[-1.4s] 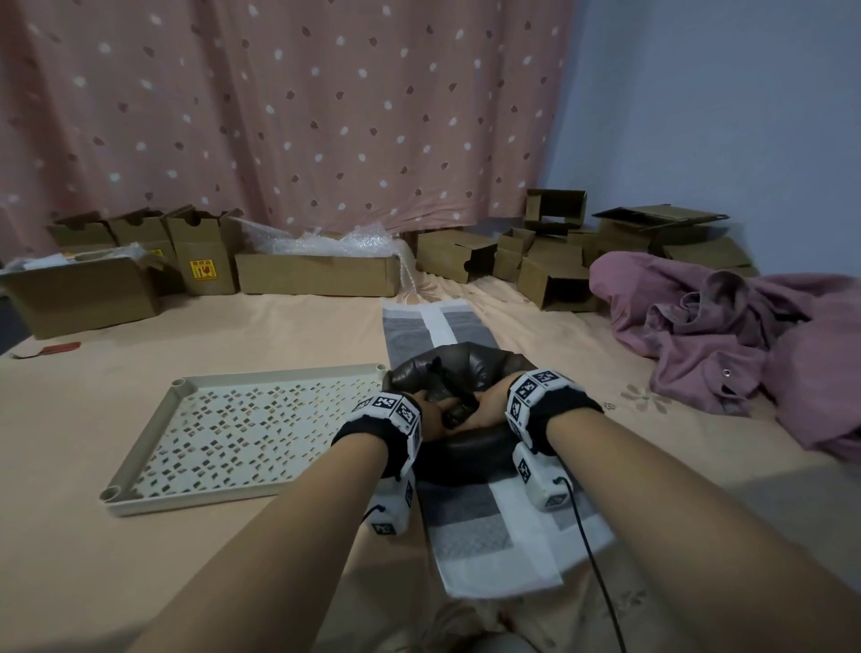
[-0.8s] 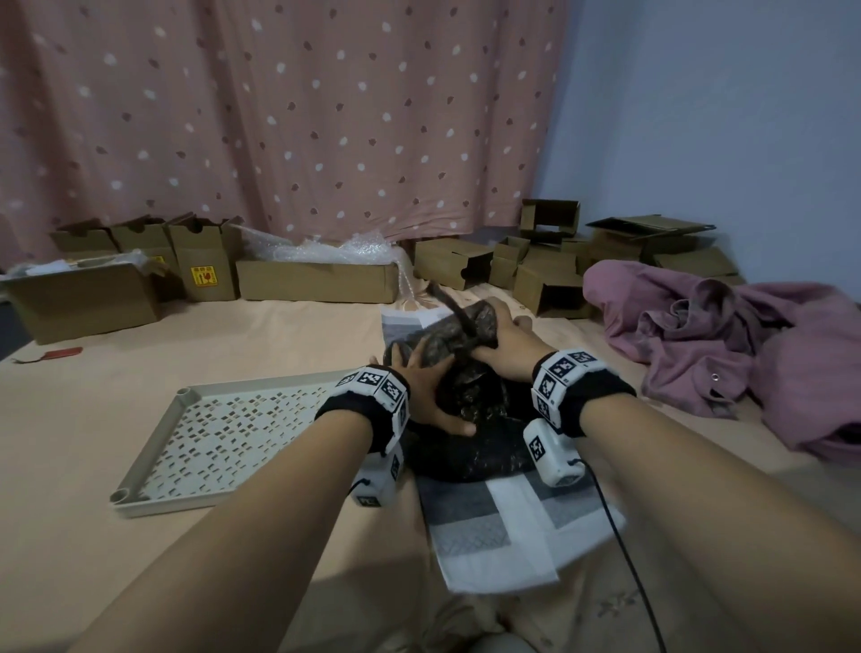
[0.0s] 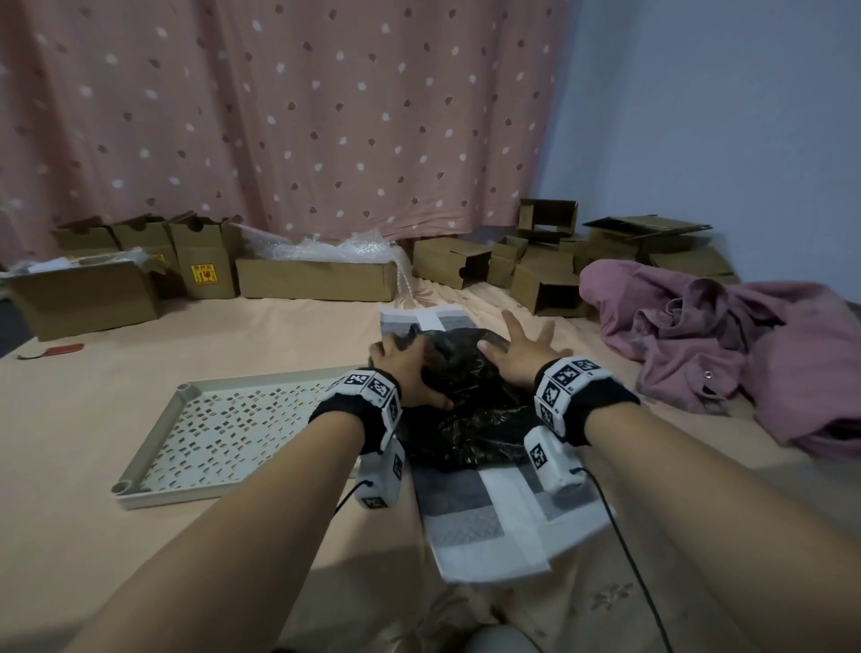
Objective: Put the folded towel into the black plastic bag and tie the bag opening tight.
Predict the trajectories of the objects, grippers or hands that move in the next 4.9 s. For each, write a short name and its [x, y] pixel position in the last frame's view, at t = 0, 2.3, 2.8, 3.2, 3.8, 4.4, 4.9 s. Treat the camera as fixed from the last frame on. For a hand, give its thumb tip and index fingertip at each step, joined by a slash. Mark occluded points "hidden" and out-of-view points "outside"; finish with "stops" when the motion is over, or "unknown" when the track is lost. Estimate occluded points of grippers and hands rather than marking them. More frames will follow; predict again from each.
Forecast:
black plastic bag: [467, 401] [457, 414] [463, 376] [461, 331] [491, 345] [567, 314] [572, 374]
left hand: [451, 412]/[429, 352] [459, 436]/[462, 380] [486, 352]/[437, 293] [462, 324]/[449, 305] [496, 339]/[483, 332] [567, 315]/[532, 264] [569, 363]/[562, 352]

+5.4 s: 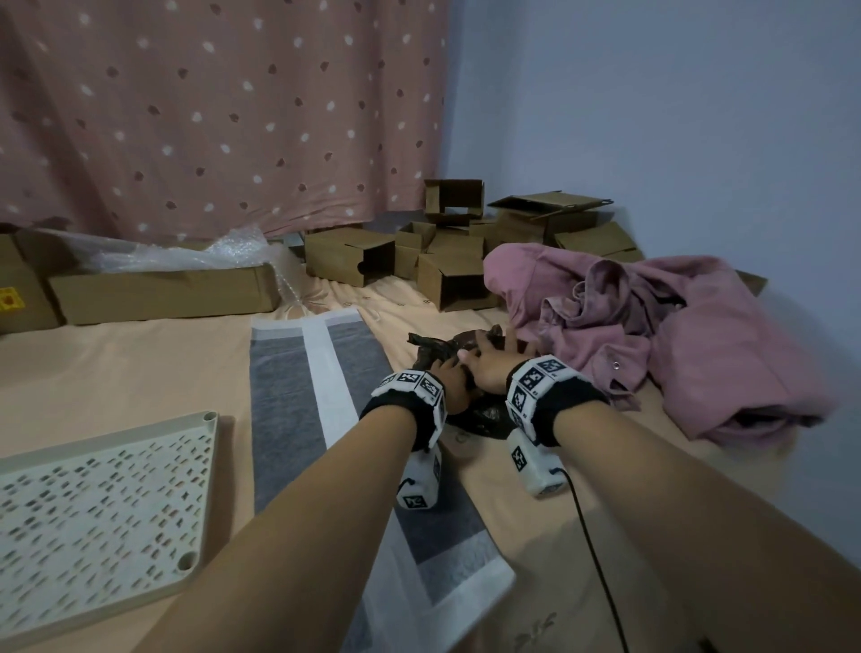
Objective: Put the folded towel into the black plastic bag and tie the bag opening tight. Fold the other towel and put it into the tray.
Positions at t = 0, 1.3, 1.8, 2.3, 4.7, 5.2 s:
black plastic bag: [478, 386] [423, 409] [432, 415] stops
gray and white towel: [336, 424] [336, 424] [336, 424] [344, 468] [331, 443] [331, 445]
left hand: [479, 391]/[473, 355] [261, 416]/[261, 416] [276, 503]/[283, 481] [256, 570]/[263, 495] [234, 500]/[215, 522] [227, 349]/[225, 361]
right hand: [461, 353]/[484, 333] [449, 413]/[473, 407] [421, 505]/[454, 479] [431, 529]/[450, 497] [416, 446]/[430, 437] [351, 343]/[364, 344]

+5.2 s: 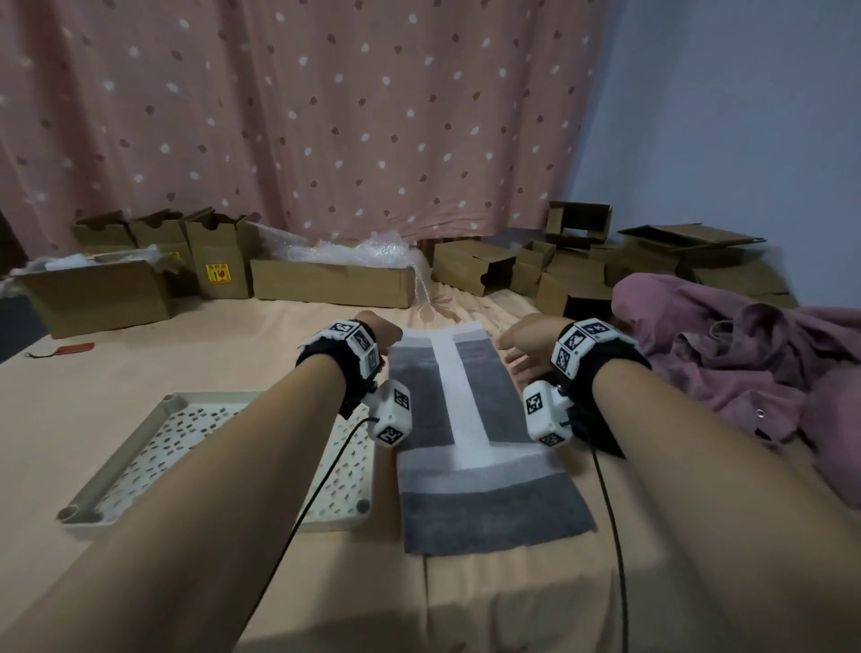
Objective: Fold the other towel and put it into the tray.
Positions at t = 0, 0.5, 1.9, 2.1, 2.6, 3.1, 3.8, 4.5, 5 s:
gray and white towel: [467, 434] [468, 435] [474, 451] [474, 453] [472, 464] [475, 377] [420, 341] [394, 368] [388, 455]
left hand: [400, 337]/[397, 346] [403, 342]/[391, 347] [428, 366]/[440, 364] [458, 364]/[459, 353] [492, 371]/[463, 366] [438, 300]/[424, 302] [319, 285]/[305, 292] [291, 333]/[297, 343] unknown
right hand: [498, 348]/[505, 351] [487, 347]/[495, 344] [529, 431]/[552, 433] [529, 447]/[550, 443] [537, 466]/[548, 461] [532, 355]/[547, 351] [482, 294]/[490, 290] [465, 364]/[472, 363] [447, 453]/[468, 453]

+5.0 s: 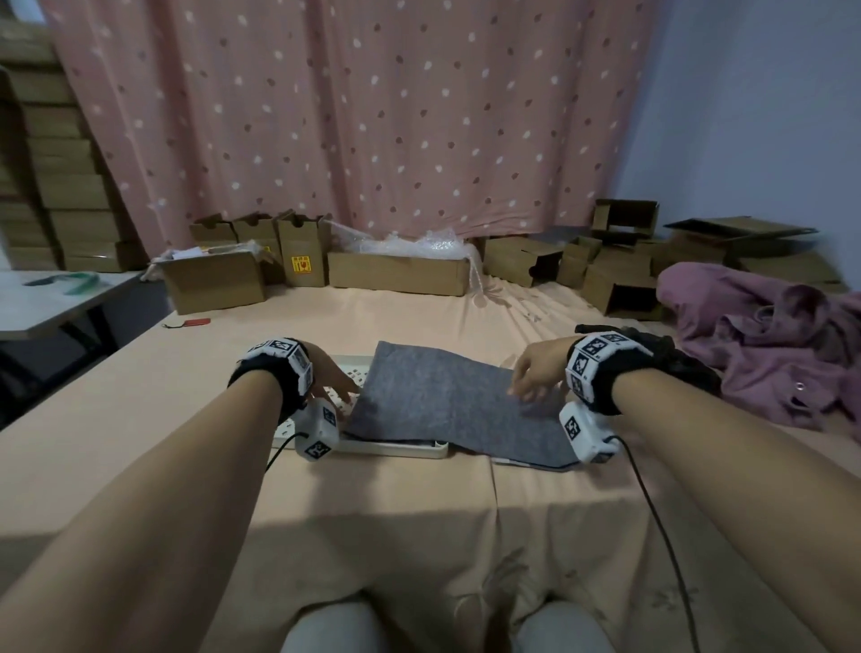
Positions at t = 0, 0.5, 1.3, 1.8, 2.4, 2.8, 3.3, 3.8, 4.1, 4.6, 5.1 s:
gray and white towel: [457, 404] [463, 405] [346, 318] [347, 399] [367, 399] [437, 395] [444, 399] [447, 399] stops
white perforated plastic tray: [352, 417] [352, 417] [352, 417] [352, 417] [374, 444] [443, 443] [444, 448] stops
right hand: [509, 399]/[526, 402] [549, 400]/[559, 394] [441, 313]/[434, 310] [440, 386]/[448, 394] [461, 384]/[472, 379] [532, 373]/[547, 375] [537, 377]/[554, 370] [527, 390]/[551, 377] [521, 370]/[553, 343] [520, 380]/[521, 376] [520, 419]/[510, 383]

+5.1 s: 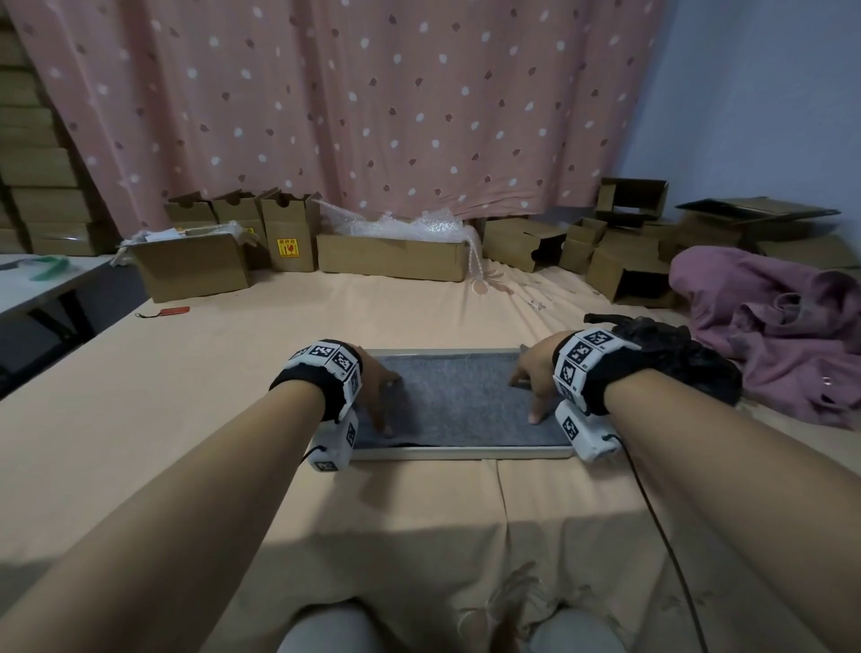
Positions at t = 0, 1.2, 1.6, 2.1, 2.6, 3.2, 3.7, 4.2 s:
left hand: [394, 441]/[399, 379] [416, 427]/[424, 378] [429, 437]/[422, 394] [455, 436]/[440, 404] [411, 440]/[361, 421] [413, 433]/[375, 414] [458, 427]/[444, 395] [429, 411]/[420, 377]
right hand: [529, 421]/[516, 379] [477, 417]/[470, 370] [453, 438]/[458, 392] [458, 429]/[461, 397] [486, 436]/[496, 405] [501, 432]/[477, 420] [474, 416]/[480, 394] [487, 402]/[487, 382]

